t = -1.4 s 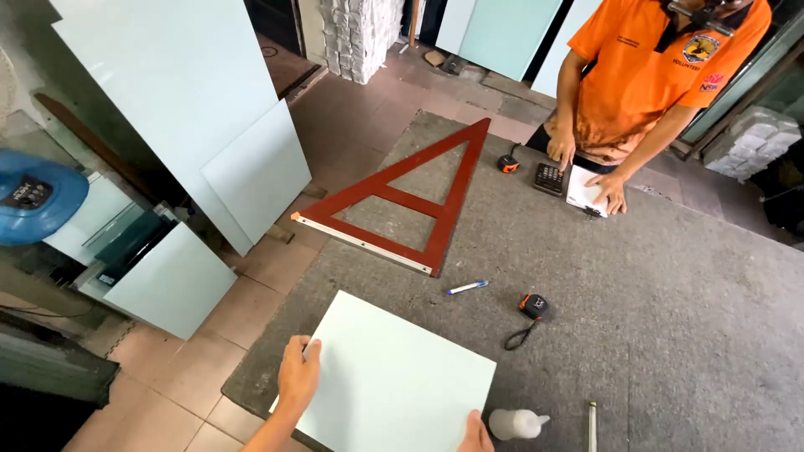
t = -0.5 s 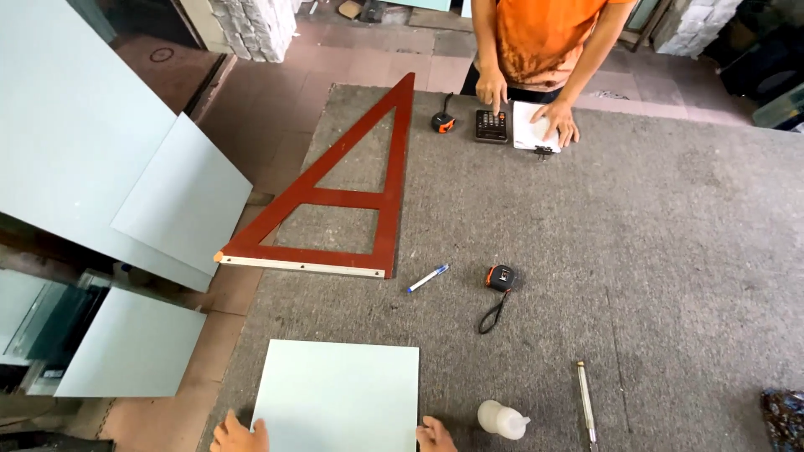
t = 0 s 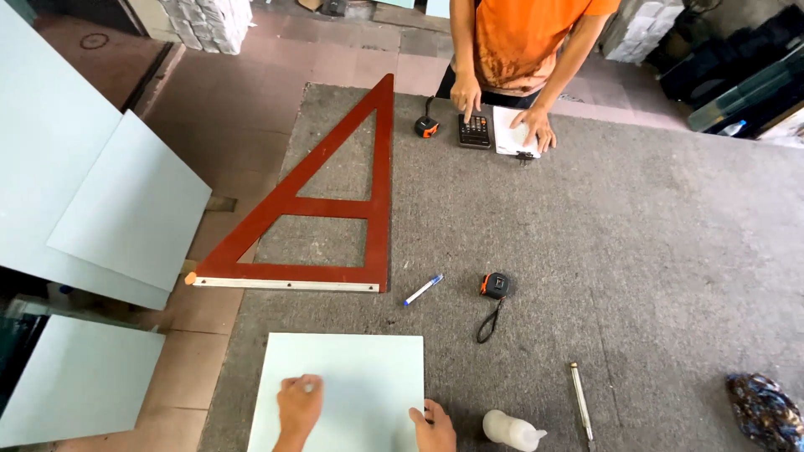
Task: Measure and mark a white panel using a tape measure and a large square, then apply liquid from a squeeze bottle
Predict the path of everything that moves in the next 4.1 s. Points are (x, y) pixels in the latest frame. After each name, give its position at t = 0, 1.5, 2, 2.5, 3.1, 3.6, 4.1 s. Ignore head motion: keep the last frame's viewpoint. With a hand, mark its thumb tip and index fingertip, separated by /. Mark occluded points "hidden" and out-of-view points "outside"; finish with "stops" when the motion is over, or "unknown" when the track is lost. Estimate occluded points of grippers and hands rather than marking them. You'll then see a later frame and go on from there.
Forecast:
large red triangle square: (329, 207) (326, 356) (332, 354) stops
blue and white pen: (423, 290) (458, 412) outside outside stops
orange and black tape measure: (495, 285) (495, 285) (495, 285) (495, 285) (475, 303) outside (448, 432)
left hand: (316, 378)/(320, 381) outside/(319, 449) unknown
right hand: (409, 408)/(427, 406) (447, 437)/(449, 424) outside (586, 403)/(588, 402) (463, 304)/(479, 302) outside (439, 435)/(441, 443)

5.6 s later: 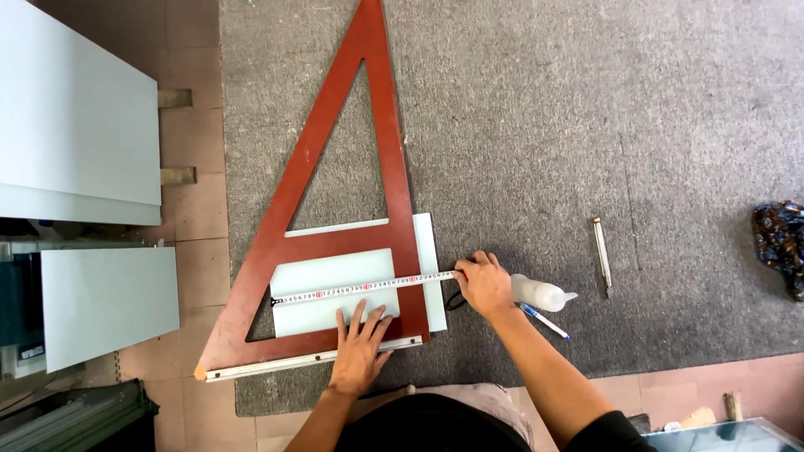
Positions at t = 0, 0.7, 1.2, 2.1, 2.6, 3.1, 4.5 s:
large red triangle square: (337, 242) (318, 246) stops
orange and black tape measure: (464, 274) (467, 276) (465, 274) (465, 268) (466, 267) (466, 269) (466, 255)
left hand: (389, 349)/(389, 316) (366, 358)/(369, 322) (373, 355)/(382, 314) (383, 355)/(377, 302) (381, 356)/(378, 302) (381, 356)/(378, 302) (381, 358)/(390, 306)
right hand: (456, 274)/(460, 273) (460, 278)/(462, 273) (459, 277)/(459, 272) (458, 270)/(460, 266) (458, 268)/(460, 264) (459, 268)/(459, 263) (459, 255)/(460, 250)

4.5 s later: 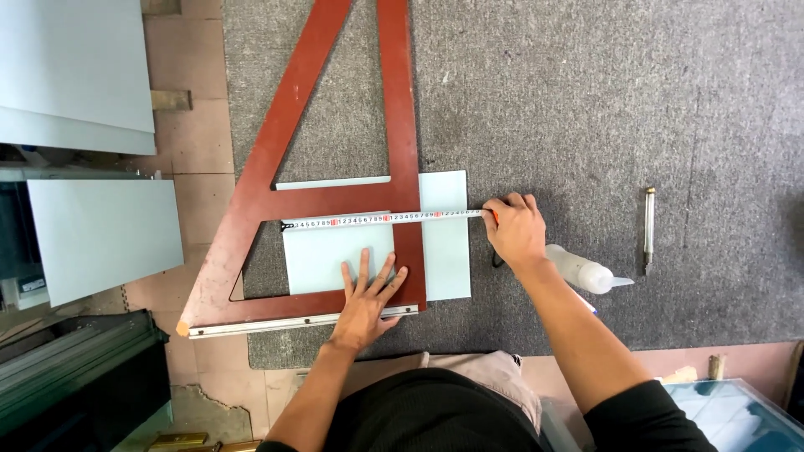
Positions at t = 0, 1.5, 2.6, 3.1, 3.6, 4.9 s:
orange and black tape measure: (492, 216) (489, 236) (495, 263) stops
left hand: (395, 320)/(408, 268) (397, 321)/(403, 278) (367, 316)/(367, 307) (385, 314)/(385, 304) (387, 315)/(382, 308) (391, 313)/(386, 307)
right hand: (487, 216)/(488, 212) (480, 233)/(480, 229) (487, 265)/(488, 258) stops

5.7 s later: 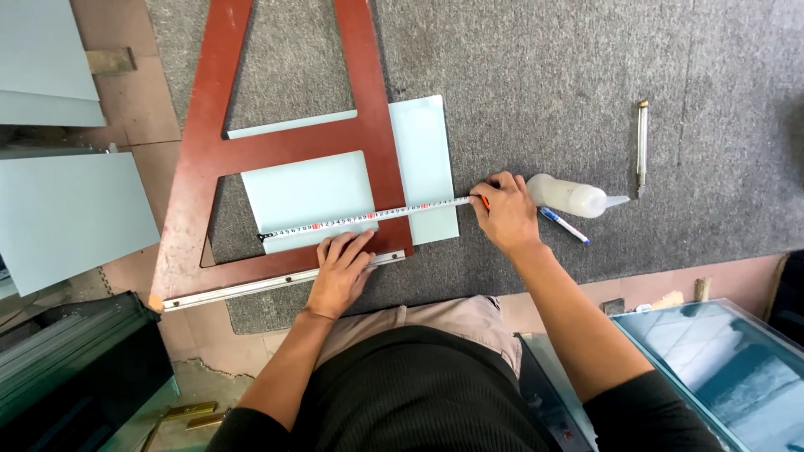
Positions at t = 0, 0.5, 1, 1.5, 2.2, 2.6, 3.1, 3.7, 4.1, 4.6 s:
orange and black tape measure: (482, 201) (485, 201) (482, 190) (481, 158) (479, 153) (481, 151) (482, 173) stops
silver glass cutter: (642, 147) (642, 147) (642, 147) (642, 147) (642, 147) (642, 147) (642, 147) (617, 152) (712, 188) (471, 175)
left hand: (376, 264)/(370, 258) (377, 264)/(372, 258) (379, 265)/(374, 258) (378, 267)/(372, 259) (378, 264)/(374, 258) (377, 266)/(373, 258) (374, 267)/(369, 262) (377, 204)/(368, 147) stops
right hand: (475, 200)/(476, 196) (477, 201)/(478, 196) (473, 190)/(475, 183) (472, 158)/(473, 153) (473, 150)/(472, 146) (472, 148)/(473, 147) (465, 154)/(480, 133) (607, 166)/(620, 170) (704, 183)/(700, 176) (469, 190)/(452, 193)

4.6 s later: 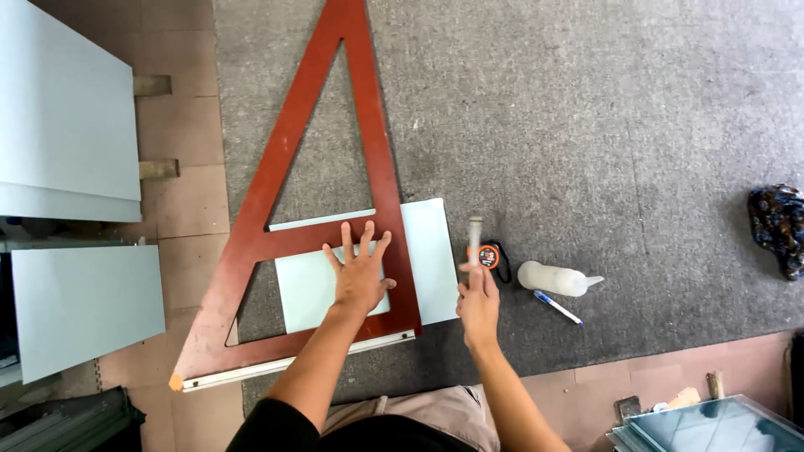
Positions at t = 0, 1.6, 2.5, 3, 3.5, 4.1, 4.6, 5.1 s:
white glass panel: (364, 271) (364, 271) (364, 271) (364, 271) (364, 271) (364, 271) (344, 295) (386, 345)
large red triangle square: (322, 237) (322, 237) (322, 237) (322, 237) (310, 189) (295, 36) stops
silver glass cutter: (475, 255) (418, 221) (463, 333) (532, 335) (593, 336) (620, 265) stops
right hand: (474, 268)/(459, 271) (409, 213)/(408, 213) (442, 323)/(442, 330) unknown

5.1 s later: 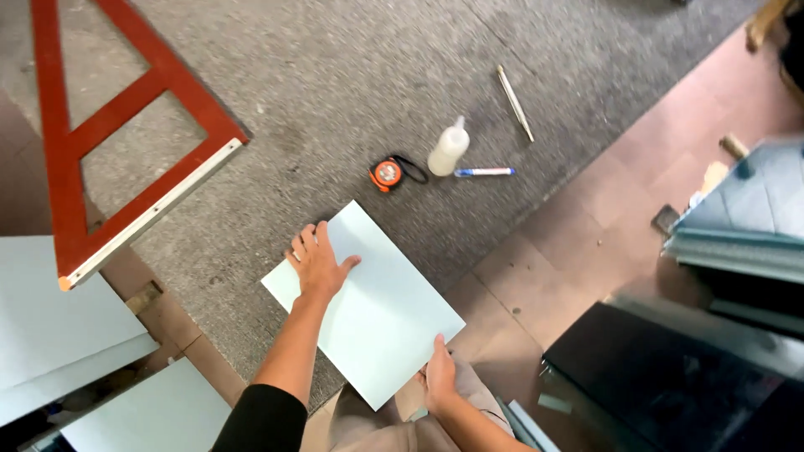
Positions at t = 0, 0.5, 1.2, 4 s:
white glass panel: (363, 303) (364, 296) (362, 299) (320, 271)
large red triangle square: (118, 110) (118, 110) (118, 110) (253, 269)
left hand: (357, 258)/(322, 227) (360, 249)/(331, 209) (364, 260)/(331, 210) (334, 369)/(323, 326)
right hand: (441, 338)/(425, 347) (438, 337)/(420, 342) (434, 348)/(430, 346) (398, 330)/(391, 345)

